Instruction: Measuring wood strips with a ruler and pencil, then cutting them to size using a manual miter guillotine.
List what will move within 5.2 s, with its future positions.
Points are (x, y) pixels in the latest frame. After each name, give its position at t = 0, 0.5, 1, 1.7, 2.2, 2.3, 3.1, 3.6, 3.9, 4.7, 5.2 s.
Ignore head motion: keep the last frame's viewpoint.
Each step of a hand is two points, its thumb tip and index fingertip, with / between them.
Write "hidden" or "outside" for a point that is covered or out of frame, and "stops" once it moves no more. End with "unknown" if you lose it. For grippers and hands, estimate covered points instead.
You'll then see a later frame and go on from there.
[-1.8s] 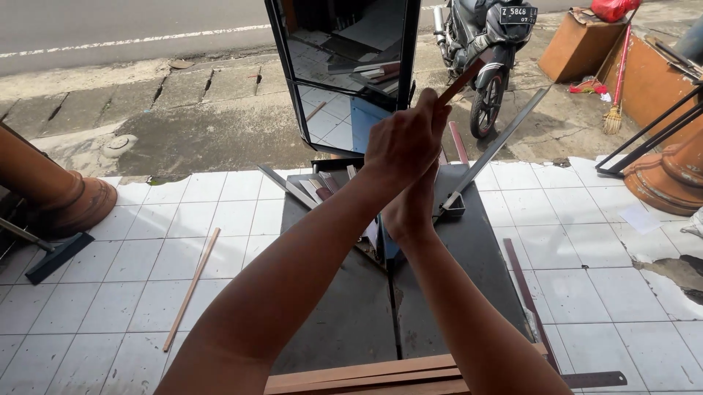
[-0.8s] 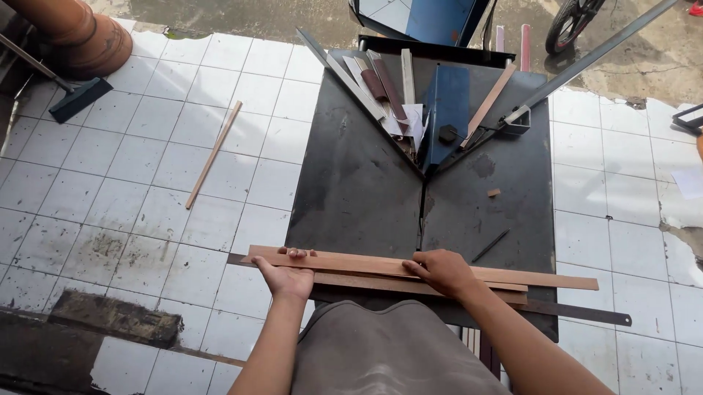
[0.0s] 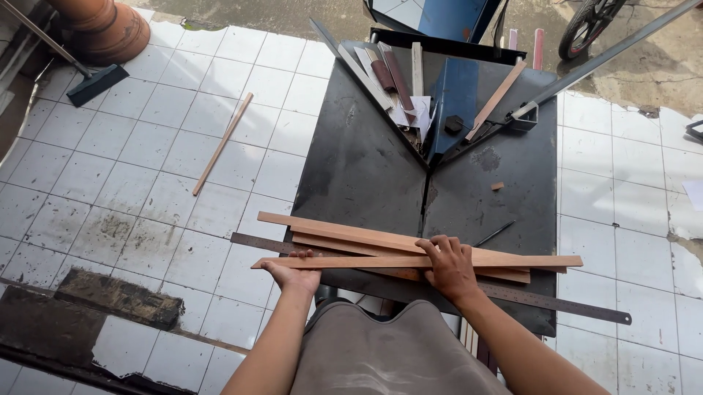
long wood strip with mitered end: (415, 261) (411, 237) (374, 223) (380, 232) (381, 225) (386, 225) (399, 235) (395, 211) (378, 200) (357, 188) (356, 186)
long steel ruler: (428, 279) (406, 286) (426, 292) (320, 223) (353, 196) (376, 189) (449, 223) (456, 127) (294, 91) (49, 31) (3, 16)
black pencil: (494, 234) (494, 234) (494, 234) (494, 234) (494, 234) (494, 234) (493, 227) (453, 216) (446, 224) stops
left hand: (260, 265)/(291, 256) (260, 210)/(292, 205) (240, 190)/(250, 194) (220, 209)/(243, 194) (227, 193)/(245, 197) (223, 193)/(244, 197) (251, 189)/(275, 193) (262, 157)/(287, 160) (254, 151)/(283, 155) (238, 146)/(272, 152) (235, 143)/(267, 153)
right hand: (428, 268)/(421, 246) (394, 276)/(389, 262) (439, 274)/(443, 263) (398, 238)/(406, 227) (422, 242)/(423, 229) (432, 249)/(440, 236) (508, 235)/(509, 230) (426, 217)/(434, 245) (424, 223)/(438, 236) stops

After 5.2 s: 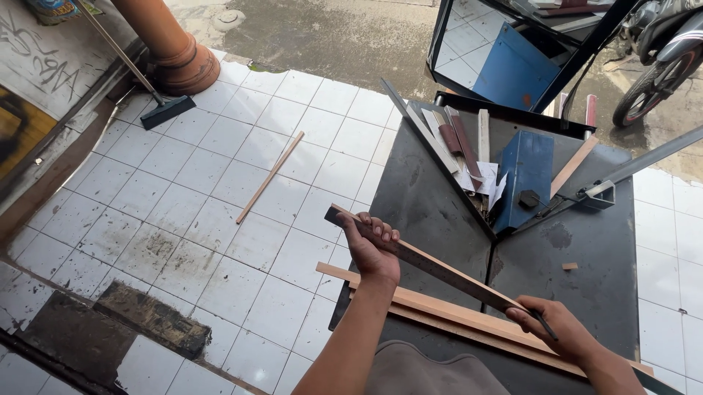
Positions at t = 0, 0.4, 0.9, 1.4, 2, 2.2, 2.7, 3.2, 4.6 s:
long wood strip with mitered end: (448, 267) (450, 268) (448, 269) (448, 270) (449, 269) (449, 269) (456, 267) (461, 266) (462, 259)
long steel ruler: (494, 300) (493, 299) (492, 300) (490, 301) (492, 300) (491, 300) (501, 298) (506, 299) (517, 289)
black pencil: (544, 325) (542, 325) (539, 324) (536, 323) (538, 321) (539, 320) (549, 318) (554, 321) (557, 289)
left hand: (338, 213)/(368, 226) (336, 211)/(366, 225) (333, 211)/(364, 224) (335, 211)/(363, 224) (335, 210)/(363, 222) (334, 211)/(362, 222) (345, 209)/(373, 219) (347, 207)/(377, 219) (298, 193)/(322, 197)
right hand: (509, 307)/(523, 328) (508, 307)/(520, 325) (504, 307)/(517, 326) (500, 308)/(516, 328) (501, 306)/(519, 328) (503, 304)/(518, 326) (511, 301)/(526, 322) (515, 302)/(529, 324) (526, 275)/(535, 308)

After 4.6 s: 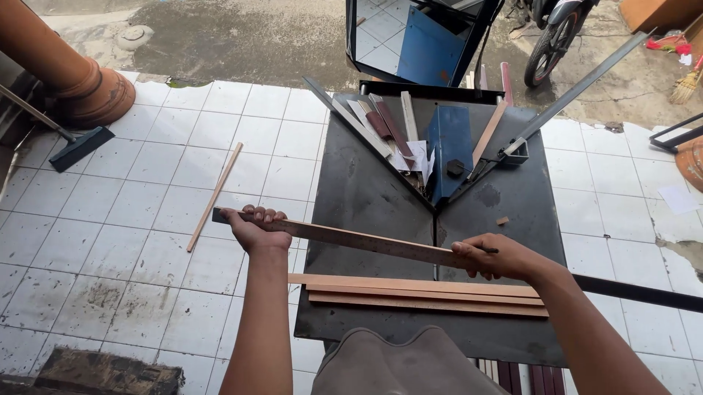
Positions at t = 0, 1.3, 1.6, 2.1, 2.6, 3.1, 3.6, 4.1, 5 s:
long wood strip with mitered end: (395, 241) (437, 256) (446, 257) (457, 261) (427, 251) (424, 251) (418, 252) (399, 248) (387, 244)
long steel ruler: (448, 258) (493, 274) (501, 275) (512, 279) (482, 269) (478, 266) (473, 264) (446, 258) (419, 253)
black pencil: (481, 250) (547, 231) (551, 235) (558, 244) (604, 242) (581, 248) (560, 228) (567, 222) (566, 228)
left hand: (224, 212)/(249, 211) (246, 227)/(269, 221) (252, 227)/(274, 222) (246, 229)/(271, 224) (227, 236)/(252, 227) (223, 244)/(247, 234) (220, 250)/(243, 239) (196, 247)/(220, 248) (180, 248)/(203, 246)
right hand: (454, 243)/(467, 272) (515, 236)/(496, 237) (513, 252)/(503, 249) (520, 256)/(510, 259) (556, 239)/(539, 249) (525, 253)/(524, 249) (529, 238)/(519, 242) (540, 236)/(529, 243) (534, 244)/(531, 243)

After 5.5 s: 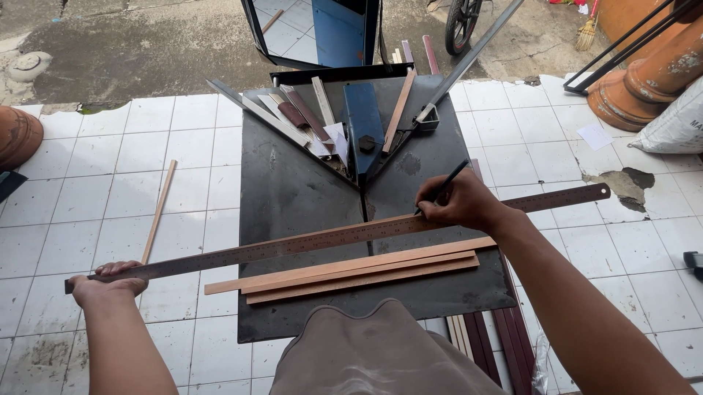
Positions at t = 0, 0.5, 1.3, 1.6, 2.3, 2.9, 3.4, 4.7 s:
long wood strip with mitered end: (313, 233) (314, 233) (315, 232) (315, 231) (315, 231) (314, 232) (302, 253) (241, 182)
long steel ruler: (345, 235) (346, 235) (348, 235) (348, 234) (346, 235) (345, 234) (330, 257) (367, 288)
black pencil: (444, 185) (443, 188) (447, 188) (447, 188) (445, 187) (449, 180) (417, 234) (416, 240)
left hand: (76, 279)/(98, 276) (77, 279)/(98, 275) (72, 278)/(96, 273) (70, 277)/(97, 274) (71, 279)/(97, 275) (70, 278)/(97, 274) (74, 284)/(102, 280) (312, 236)/(317, 233)
right hand: (423, 206)/(419, 209) (425, 208)/(420, 211) (424, 207)/(421, 208) (425, 208)/(421, 208) (422, 208)/(420, 207) (424, 191)/(418, 192) (396, 238)/(405, 254) (395, 232)/(385, 233)

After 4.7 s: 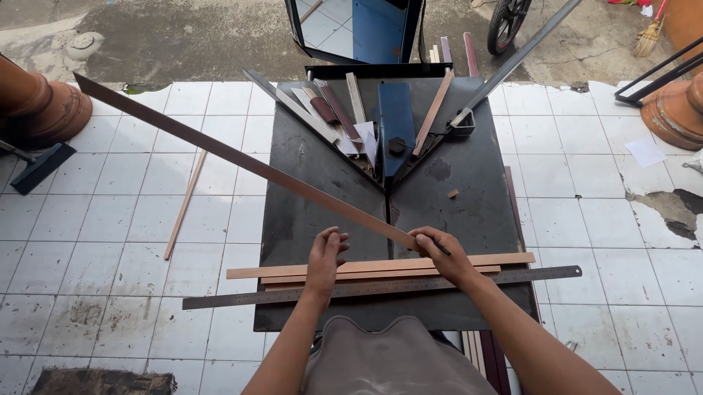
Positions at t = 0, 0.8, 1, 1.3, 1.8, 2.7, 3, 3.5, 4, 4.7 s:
long wood strip with mitered end: (269, 172) (429, 211) (432, 215) (450, 194) (442, 175) (446, 148) (466, 135) (471, 129) (474, 127) (477, 127)
black pencil: (439, 247) (438, 254) (436, 257) (429, 257) stops
metal sliding stop block: (461, 123) (461, 123) (461, 123) (461, 123) (461, 123) (461, 123) (461, 114) (452, 118) (464, 117) (492, 83)
left hand: (334, 233)/(338, 230) (371, 255)/(367, 249) (381, 261)/(376, 253) (401, 260)/(397, 244) (370, 253)/(367, 237) (435, 206)/(435, 188) (472, 156)/(468, 130) (476, 142)/(469, 127) stops
right hand: (419, 236)/(407, 236) (435, 256)/(434, 253) (435, 258)/(433, 256) (435, 232)/(421, 225) (432, 189)/(427, 190) (489, 134)/(488, 152) (467, 98)/(467, 99) (451, 112)/(458, 110) (459, 106)/(459, 105) (481, 86)/(481, 78)

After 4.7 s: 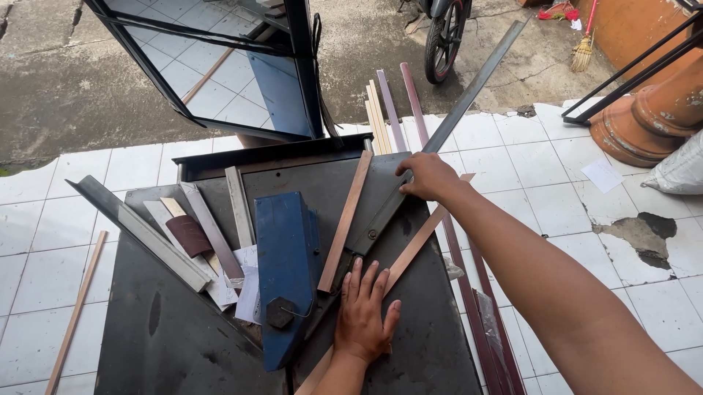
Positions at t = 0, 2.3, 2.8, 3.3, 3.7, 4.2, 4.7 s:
long wood strip with mitered end: (395, 272) (353, 301) (349, 310) (339, 312) (338, 308) (334, 314) (336, 314)
metal sliding stop block: (415, 181) (433, 168) stops
right hand: (400, 190)/(398, 176) (383, 259)/(398, 243) (367, 283)/(377, 263) (396, 261)/(404, 245) (331, 325)/(345, 293) (330, 330)/(343, 299) (330, 328)/(348, 296)

